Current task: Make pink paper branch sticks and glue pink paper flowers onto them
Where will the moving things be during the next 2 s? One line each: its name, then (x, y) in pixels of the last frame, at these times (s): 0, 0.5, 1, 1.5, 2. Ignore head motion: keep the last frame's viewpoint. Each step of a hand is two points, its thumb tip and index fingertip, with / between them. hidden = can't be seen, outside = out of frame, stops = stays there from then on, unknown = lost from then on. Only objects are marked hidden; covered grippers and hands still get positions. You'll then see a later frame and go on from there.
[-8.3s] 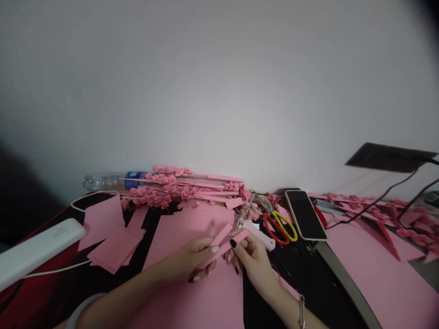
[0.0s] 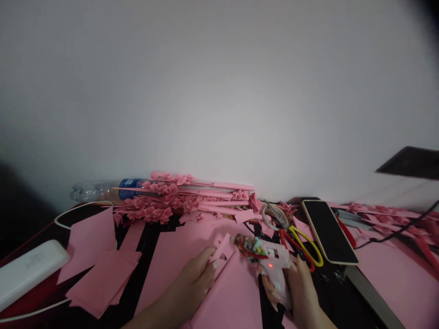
folded pink paper strip: (219, 275) (217, 277) (215, 278) (210, 289) (216, 280)
right hand: (290, 250)/(257, 268) (289, 252)/(252, 263) (263, 266)/(258, 265) (256, 268)/(265, 289) (261, 267)/(269, 288)

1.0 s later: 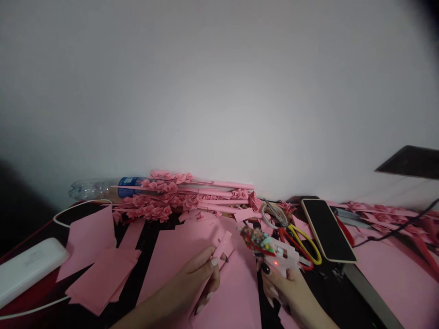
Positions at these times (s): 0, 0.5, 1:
folded pink paper strip: (214, 276) (210, 287) (215, 278)
right hand: (263, 264)/(257, 263) (256, 266)/(264, 286) (260, 265)/(268, 286)

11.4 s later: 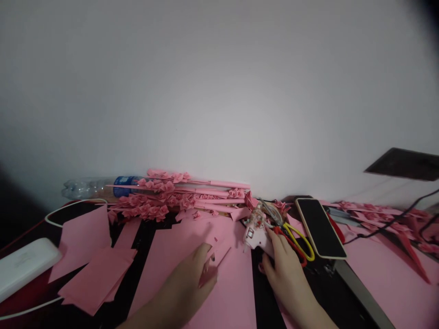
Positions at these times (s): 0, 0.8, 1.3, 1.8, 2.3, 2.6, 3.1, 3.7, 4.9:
folded pink paper strip: hidden (206, 255) (216, 258) (219, 261) (219, 261) (219, 261) (219, 263) (220, 265) (223, 276)
folded pink paper strip: hidden (228, 270) (246, 286) (244, 283) (247, 283) (248, 283) (246, 285) (244, 287) (236, 292)
right hand: (269, 250)/(265, 228) (255, 263)/(251, 261) (245, 264)/(240, 275) (243, 270)/(238, 275) (244, 269)/(240, 279) (244, 271)/(240, 281) (243, 274)/(239, 282) (243, 277)/(238, 282) (233, 288)/(223, 309)

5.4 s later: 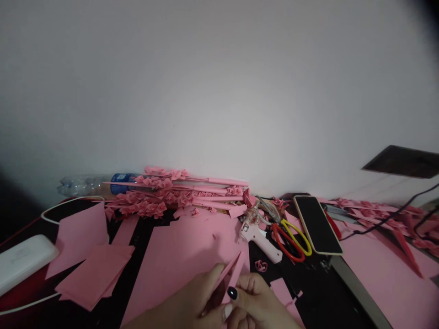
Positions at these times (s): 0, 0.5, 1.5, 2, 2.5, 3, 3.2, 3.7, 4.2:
folded pink paper strip: (220, 280) (219, 288) (209, 274) (220, 292) (220, 294) (221, 300) (221, 297) stops
folded pink paper strip: (231, 287) (228, 289) (209, 276) (220, 293) (220, 295) (221, 301) (221, 297) stops
right hand: (228, 289)/(219, 306) (227, 289)/(218, 306) (250, 257)/(247, 284) (244, 259)/(249, 279) (242, 260)/(251, 286) (238, 266)/(248, 289) (244, 260)/(243, 285) (237, 270)/(248, 295) (240, 265)/(243, 289)

